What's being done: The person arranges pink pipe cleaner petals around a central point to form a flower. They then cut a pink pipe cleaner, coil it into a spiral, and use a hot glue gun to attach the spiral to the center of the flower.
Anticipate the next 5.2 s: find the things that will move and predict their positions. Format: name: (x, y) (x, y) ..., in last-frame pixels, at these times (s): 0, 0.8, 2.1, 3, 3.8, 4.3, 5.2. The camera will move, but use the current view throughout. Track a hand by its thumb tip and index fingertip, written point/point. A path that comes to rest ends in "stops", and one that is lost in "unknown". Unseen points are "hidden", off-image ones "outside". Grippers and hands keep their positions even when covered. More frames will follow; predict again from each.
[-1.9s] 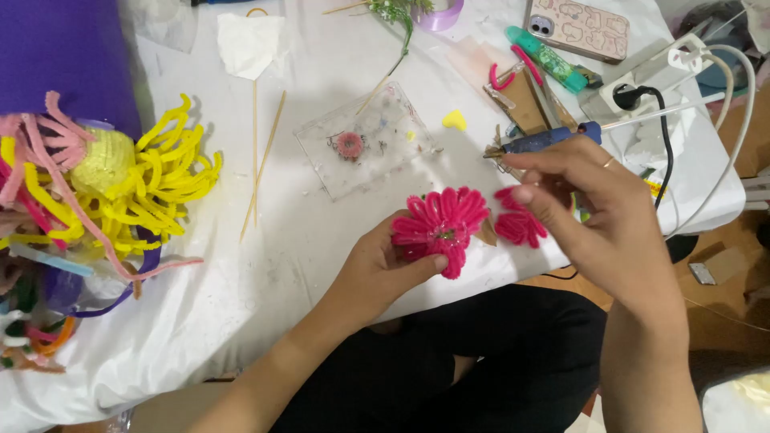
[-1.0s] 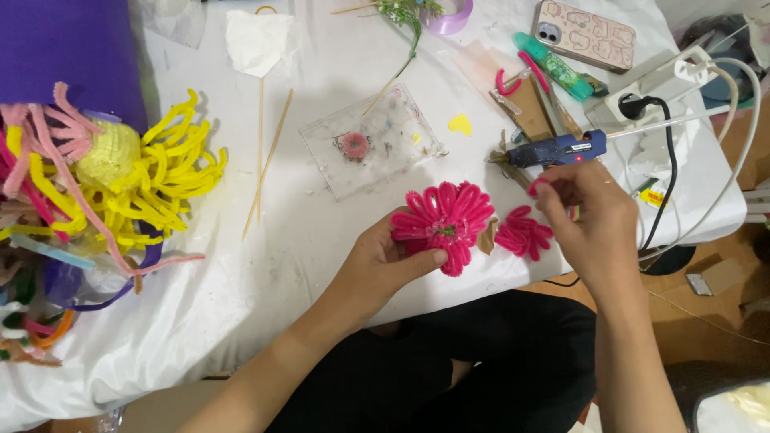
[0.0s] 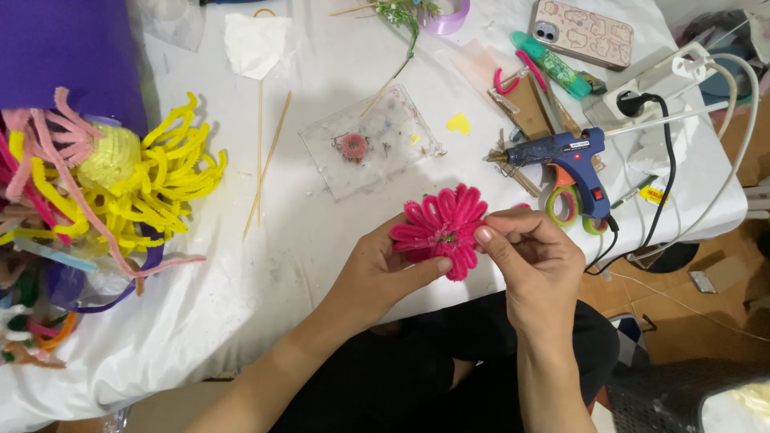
hot pink pipe cleaner flower: (443, 230) (440, 224) (459, 278) (466, 263) (462, 262) (465, 270) (467, 276)
hot pink pipe cleaner petal: hidden (510, 232) (440, 261) hidden hidden hidden hidden
hot pink pipe cleaner petal: hidden hidden hidden hidden (515, 216) (502, 231) (457, 252)
left hand: (458, 265)/(453, 231) (441, 251)/(440, 220) (462, 291)/(461, 266) (462, 283)/(456, 268) (449, 257)/(450, 262) (453, 263)/(452, 274) (458, 268)/(456, 277)
right hand: (480, 230)/(492, 222) (504, 248)/(507, 218) (456, 265)/(448, 277) (510, 191)/(475, 191) (519, 225)/(522, 204) (517, 235)/(478, 222) (463, 252)/(455, 248)

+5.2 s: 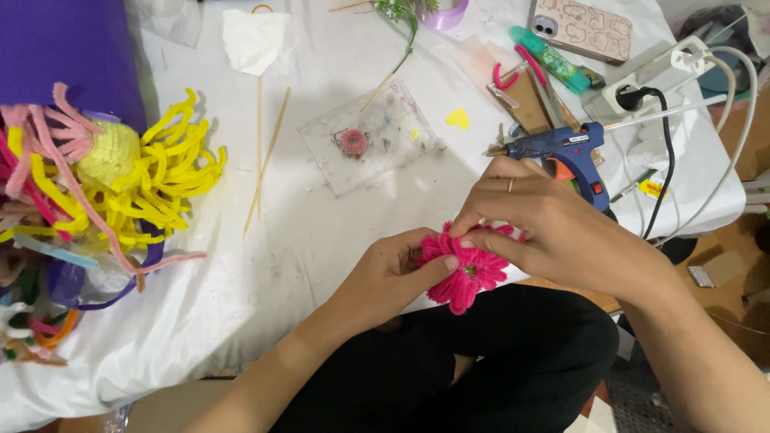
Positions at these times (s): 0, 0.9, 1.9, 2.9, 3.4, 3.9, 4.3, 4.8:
hot pink pipe cleaner flower: (466, 268) (458, 258) (451, 238) (443, 221) (447, 229) (450, 233) (450, 235) (457, 234)
hot pink pipe cleaner petal: hidden hidden hidden (501, 235) (524, 227) (499, 224) (484, 224) hidden
left hand: (456, 261)/(455, 269) (451, 250)/(452, 254) (444, 245)/(452, 236) (422, 224)/(427, 220) (426, 230)/(432, 225) (430, 233)/(438, 228) (432, 237)/(435, 235) (434, 238)/(440, 228)
right hand: (461, 244)/(453, 240) (491, 243)/(460, 216) (482, 225)/(481, 216) (507, 235)/(502, 220) (536, 231)/(523, 224) (526, 229)/(517, 211) (502, 228)/(493, 225) (528, 206)/(512, 186)

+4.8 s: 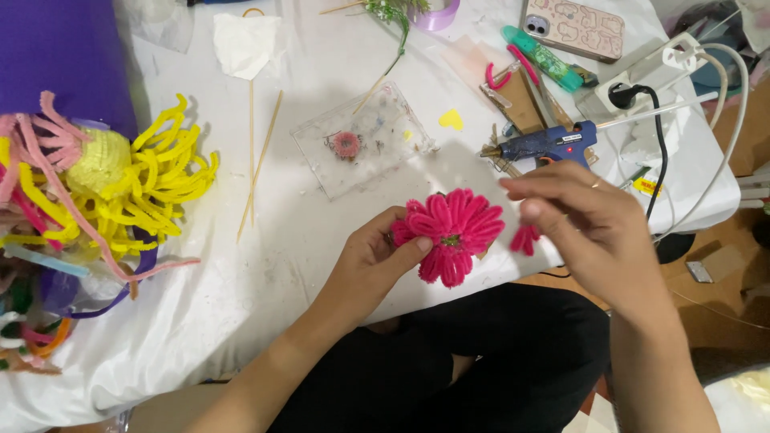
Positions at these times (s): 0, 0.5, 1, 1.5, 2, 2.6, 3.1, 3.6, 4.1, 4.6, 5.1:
hot pink pipe cleaner flower: (451, 236) (436, 219) (442, 227) (444, 224) (445, 225) (439, 215) (438, 210) (442, 206) (448, 209) stops
hot pink pipe cleaner petal: hidden (534, 220) (531, 218) (485, 247) (468, 237) hidden hidden hidden hidden hidden hidden
hot pink pipe cleaner petal: (523, 241) (523, 241) (523, 241) (523, 241) (523, 241) (523, 241) (528, 247) (449, 251) (448, 241) hidden hidden
left hand: (429, 240)/(434, 230) (416, 227)/(423, 217) (429, 241)/(427, 219) (436, 246)/(432, 219) (437, 249)/(438, 221) (426, 237)/(424, 214) (428, 240)/(417, 217) (432, 241)/(426, 213) (434, 244)/(429, 219) (430, 236)/(434, 221) (428, 236)/(429, 228)
right hand: (522, 207)/(505, 187) (539, 232)/(549, 224) (539, 225)/(548, 227) (500, 242)/(494, 230) (472, 231)/(477, 225) (533, 235)/(535, 238) (526, 250)/(534, 248) (457, 258)/(470, 261) (456, 245)/(473, 252) (456, 244)/(474, 251) (457, 246)/(471, 244)

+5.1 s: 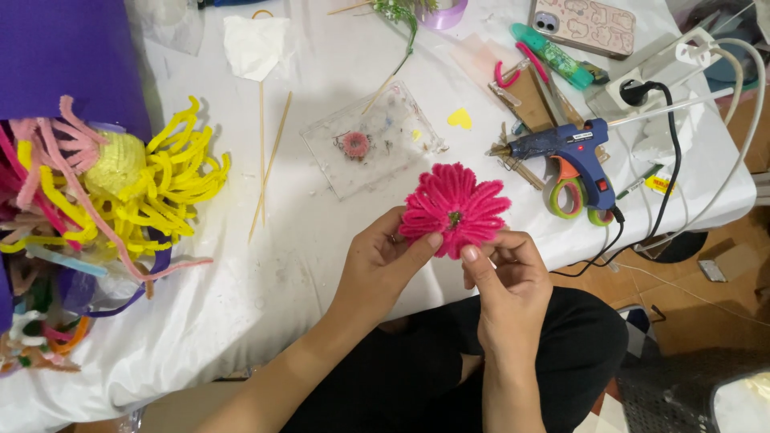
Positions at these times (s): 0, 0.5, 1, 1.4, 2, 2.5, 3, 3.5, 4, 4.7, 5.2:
hot pink pipe cleaner flower: (455, 213) (475, 252) (464, 263) (460, 258) (462, 260) (453, 257) (454, 257) (455, 257) (451, 246) (456, 233) (453, 229)
left hand: (439, 235)/(440, 228) (462, 263)/(471, 248) (457, 251)/(459, 252) (453, 248)/(460, 243) (463, 260)/(457, 249) (461, 255)/(453, 250) (460, 255)/(453, 256) (457, 255)/(455, 243) (438, 224)/(445, 243) (451, 250)/(444, 227) (441, 243)/(440, 228)
right hand: (467, 245)/(482, 244) (503, 232)/(499, 194) (468, 249)/(472, 234) (470, 242)/(481, 235) (506, 240)/(493, 233) (472, 271)/(472, 260) (483, 259)/(490, 248) (479, 250)/(483, 240) (489, 246)/(488, 228) (436, 268)/(442, 271) (450, 271)/(459, 273)

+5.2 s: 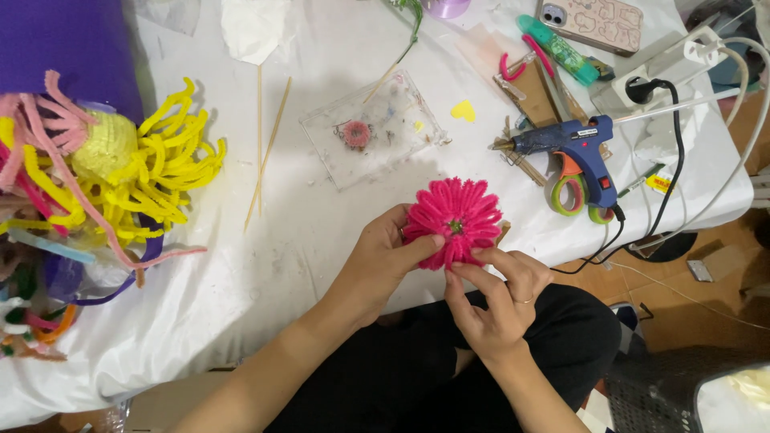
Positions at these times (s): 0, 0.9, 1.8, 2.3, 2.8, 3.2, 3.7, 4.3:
hot pink pipe cleaner flower: (454, 224) (453, 219) (453, 217) (452, 214) (466, 230) (473, 233) (471, 228) (479, 247)
left hand: (442, 238)/(440, 223) (443, 233)/(438, 216) (435, 221)/(433, 221) (440, 215)/(434, 216) (453, 235)/(455, 223) (456, 240)/(458, 234) (456, 241)/(454, 229) (464, 269)/(466, 243)
right hand: (450, 266)/(459, 268) (449, 252)/(449, 260) (429, 249)/(438, 262) (436, 246)/(442, 251) (473, 258)/(479, 221) (472, 257)/(487, 221) (466, 247)/(485, 215) (523, 252)/(511, 193)

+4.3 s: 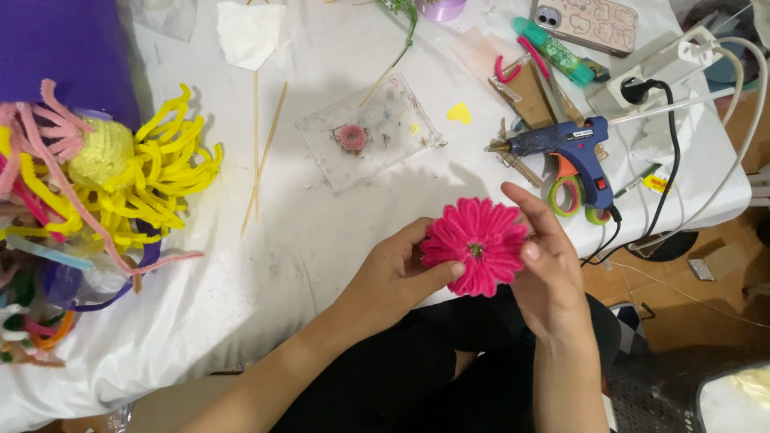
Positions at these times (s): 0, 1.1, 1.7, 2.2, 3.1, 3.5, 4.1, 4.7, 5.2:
hot pink pipe cleaner flower: (475, 248) (462, 255) (397, 222) stops
long light pink pipe cleaner: (93, 219) (93, 219) (93, 219) (93, 219) (93, 219) (93, 219) (114, 193) (114, 176) outside
left hand: (460, 271)/(461, 244) (448, 263)/(448, 237) (297, 210)/(306, 197) outside/(42, 432) outside (35, 400)/(44, 370) (78, 409)/(96, 381) outside/(109, 424) outside
right hand: (519, 253)/(507, 194) (472, 234)/(463, 195) (555, 195)/(558, 184) (317, 213)/(307, 203) (130, 213)/(98, 208) (132, 215)/(115, 206) (72, 197)/(100, 187) (149, 213)/(153, 216) outside

